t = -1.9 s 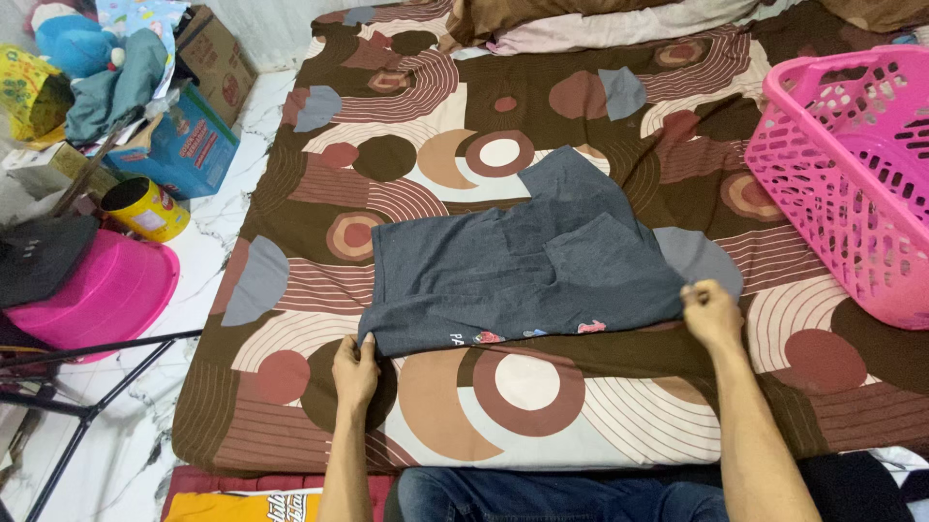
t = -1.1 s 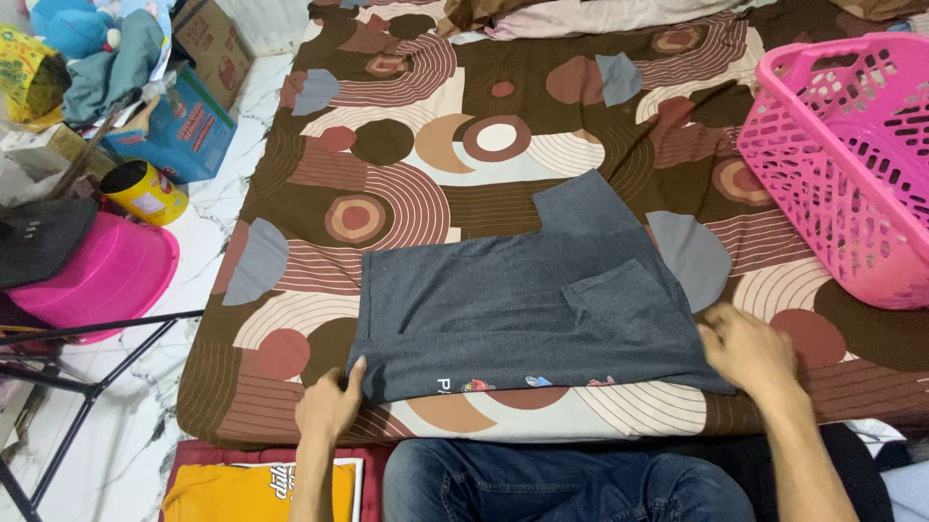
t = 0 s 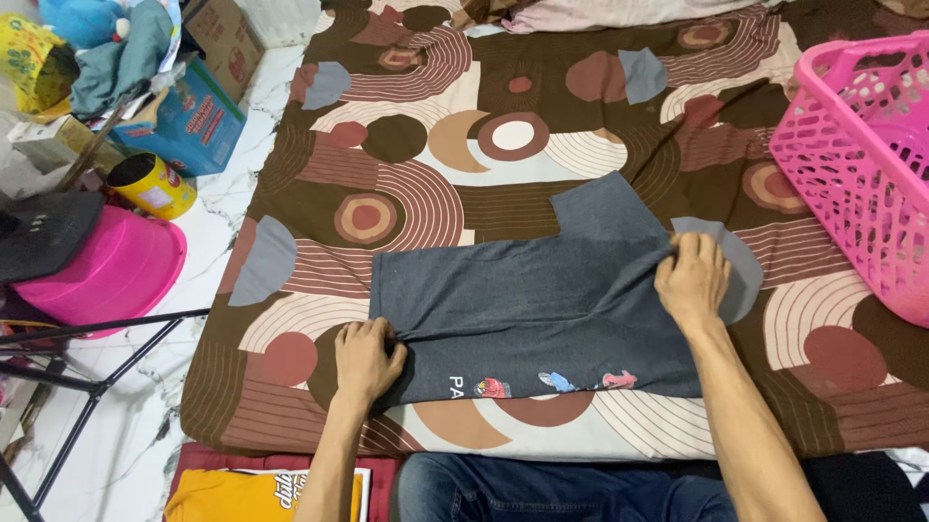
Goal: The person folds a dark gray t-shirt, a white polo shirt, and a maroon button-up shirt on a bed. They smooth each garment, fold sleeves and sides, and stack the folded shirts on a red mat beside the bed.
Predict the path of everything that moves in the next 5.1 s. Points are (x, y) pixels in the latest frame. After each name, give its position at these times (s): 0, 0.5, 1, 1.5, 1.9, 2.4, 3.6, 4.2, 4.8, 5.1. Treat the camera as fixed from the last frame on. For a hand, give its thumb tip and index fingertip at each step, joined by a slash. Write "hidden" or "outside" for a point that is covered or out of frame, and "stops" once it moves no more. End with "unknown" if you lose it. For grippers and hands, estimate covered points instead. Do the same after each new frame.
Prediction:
dark gray printed t-shirt: (530, 312) (538, 312) (535, 320) (532, 329) (533, 324) (560, 331) (554, 342) (542, 349) (613, 348) (612, 327)
left hand: (399, 347)/(389, 336) (522, 321)/(509, 300) (513, 276)/(490, 250) (408, 260)/(407, 242) (410, 267)/(396, 251) (396, 274)/(392, 264) (450, 340)/(428, 308) (385, 342)/(353, 343) (512, 340)/(510, 305) (520, 340)/(516, 307)
right hand: (670, 258)/(676, 243) (653, 285)/(670, 267) (605, 267)/(614, 250) (591, 221)/(592, 197) (603, 204)/(593, 185) (699, 253)/(706, 234) (614, 366)/(629, 379) (642, 362)/(655, 327) (489, 299)/(478, 307) (598, 288)/(609, 290)

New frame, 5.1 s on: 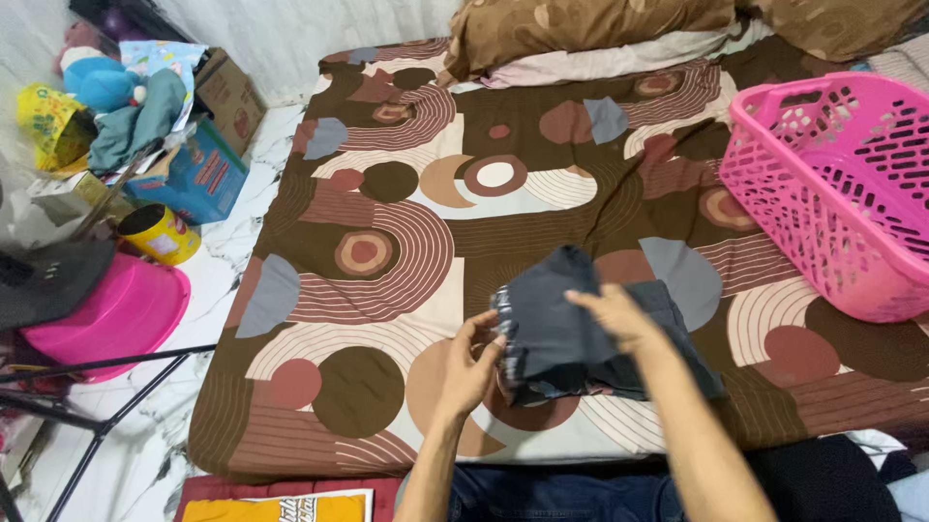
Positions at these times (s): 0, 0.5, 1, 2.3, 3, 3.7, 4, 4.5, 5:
dark gray printed t-shirt: (588, 331) (604, 342) (603, 329) (618, 338) (553, 342) (527, 350) stops
left hand: (504, 343)/(499, 315) (555, 392)/(540, 354) (543, 386)/(547, 364) (588, 429)/(564, 382) (558, 318)/(580, 308) (451, 307)/(467, 309) (491, 301)/(474, 286) (531, 283)/(513, 267) (521, 277)/(514, 271)
right hand: (574, 298)/(586, 301) (637, 322)/(654, 329) (652, 310)/(665, 302) (521, 334)/(534, 306) (621, 324)/(616, 286) (579, 395)/(573, 402) (605, 375)/(612, 375) (597, 369)/(607, 370) (595, 360)/(601, 363)

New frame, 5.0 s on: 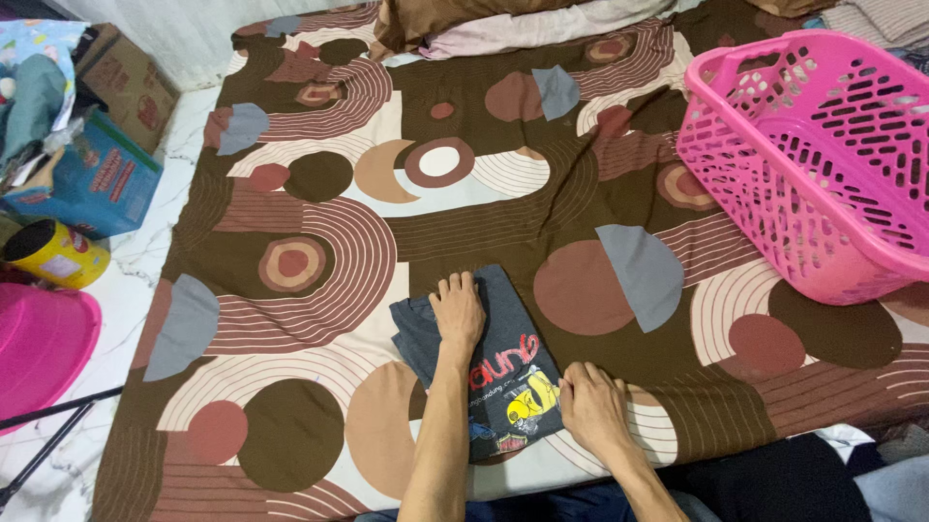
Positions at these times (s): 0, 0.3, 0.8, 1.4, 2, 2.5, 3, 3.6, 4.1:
dark gray printed t-shirt: (486, 362) (481, 361) (485, 360) (484, 366) (487, 359) (478, 364) (479, 363) (473, 381) (379, 478)
left hand: (475, 286)/(467, 279) (472, 287)/(464, 279) (470, 285)/(465, 281) (468, 295)/(455, 284) (425, 325)/(423, 312) (450, 340)/(434, 313) (453, 384)/(405, 364) (502, 458)/(518, 442) (366, 458)/(393, 433)
right hand: (560, 380)/(566, 381) (540, 368)/(546, 370) (556, 377)/(562, 382) (558, 378)/(568, 384) (465, 437)/(474, 435) (494, 371)/(487, 355) (517, 348)/(532, 308) (506, 438)/(478, 405) (483, 502)/(473, 457)

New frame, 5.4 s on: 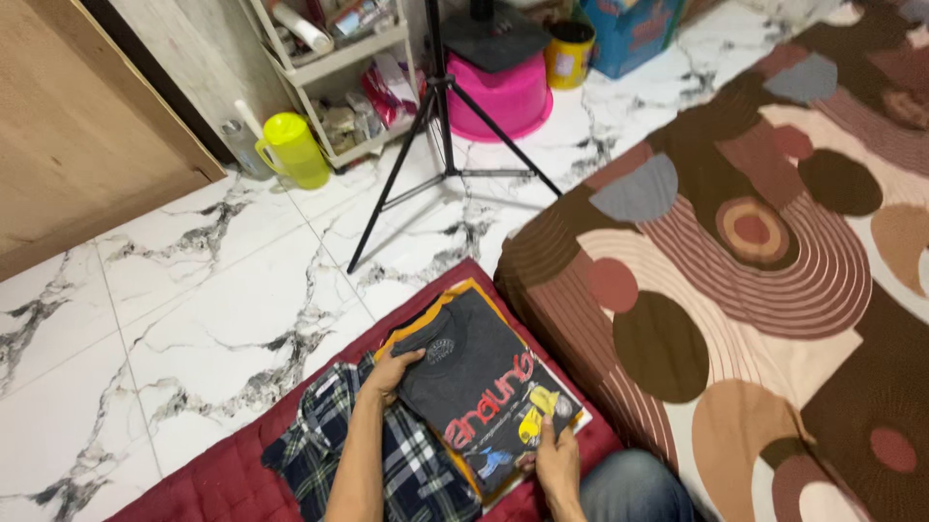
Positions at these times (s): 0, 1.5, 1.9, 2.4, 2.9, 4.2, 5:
dark gray printed t-shirt: (476, 389) (475, 388) (473, 406) outside stops
left hand: (423, 352)/(423, 339) (497, 375)/(467, 335) (491, 379)/(455, 341) (663, 444)/(656, 380) outside outside outside
right hand: (547, 417)/(537, 430) (495, 442)/(512, 387) (488, 457)/(505, 391) (696, 508)/(748, 470) outside outside outside

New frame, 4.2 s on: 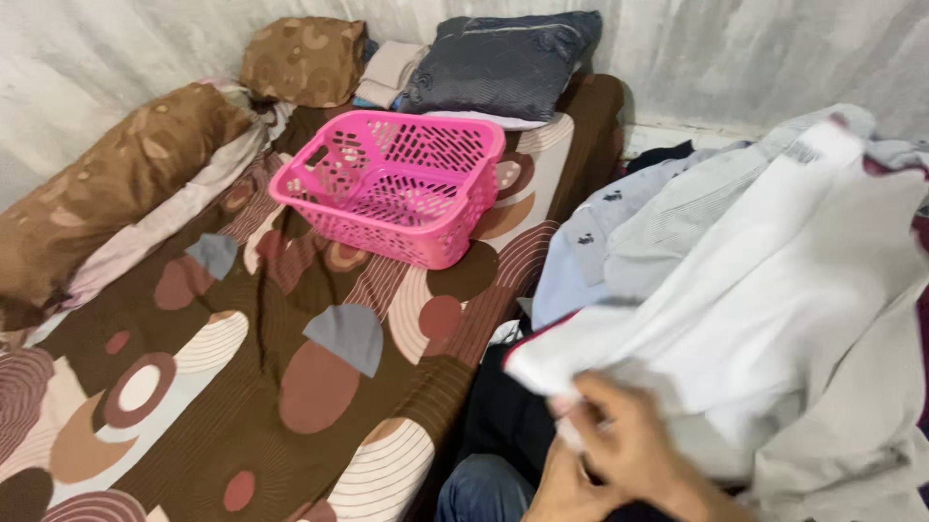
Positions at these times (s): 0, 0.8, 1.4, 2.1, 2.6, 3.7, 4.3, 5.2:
white polo shirt with red trim: (740, 297) outside outside outside outside (238, 473) outside outside
left hand: (636, 479)/(605, 405) outside unknown
right hand: (565, 405)/(575, 401) outside outside outside/(195, 514) outside (324, 247)/(322, 231) (132, 187)/(137, 193) (278, 199)/(280, 208)

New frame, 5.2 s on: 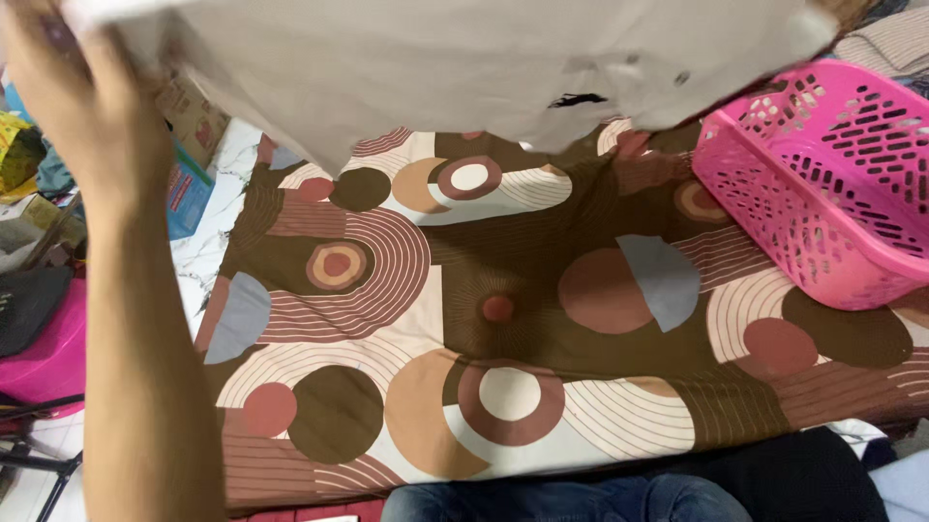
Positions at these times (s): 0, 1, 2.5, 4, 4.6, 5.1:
white polo shirt with red trim: (464, 65) (517, 330) (496, 288) (515, 344) (522, 345) (511, 345)
left hand: (122, 53)/(127, 62) (351, 458)/(351, 440) (354, 359)/(343, 363) (325, 413)/(312, 420) (323, 404)/(309, 406) (450, 389)/(425, 359)
right hand: (839, 148)/(807, 155) (706, 447)/(719, 428) (645, 293)/(666, 288) (716, 403)/(730, 411) (715, 386)/(722, 396) (596, 344)/(603, 306)

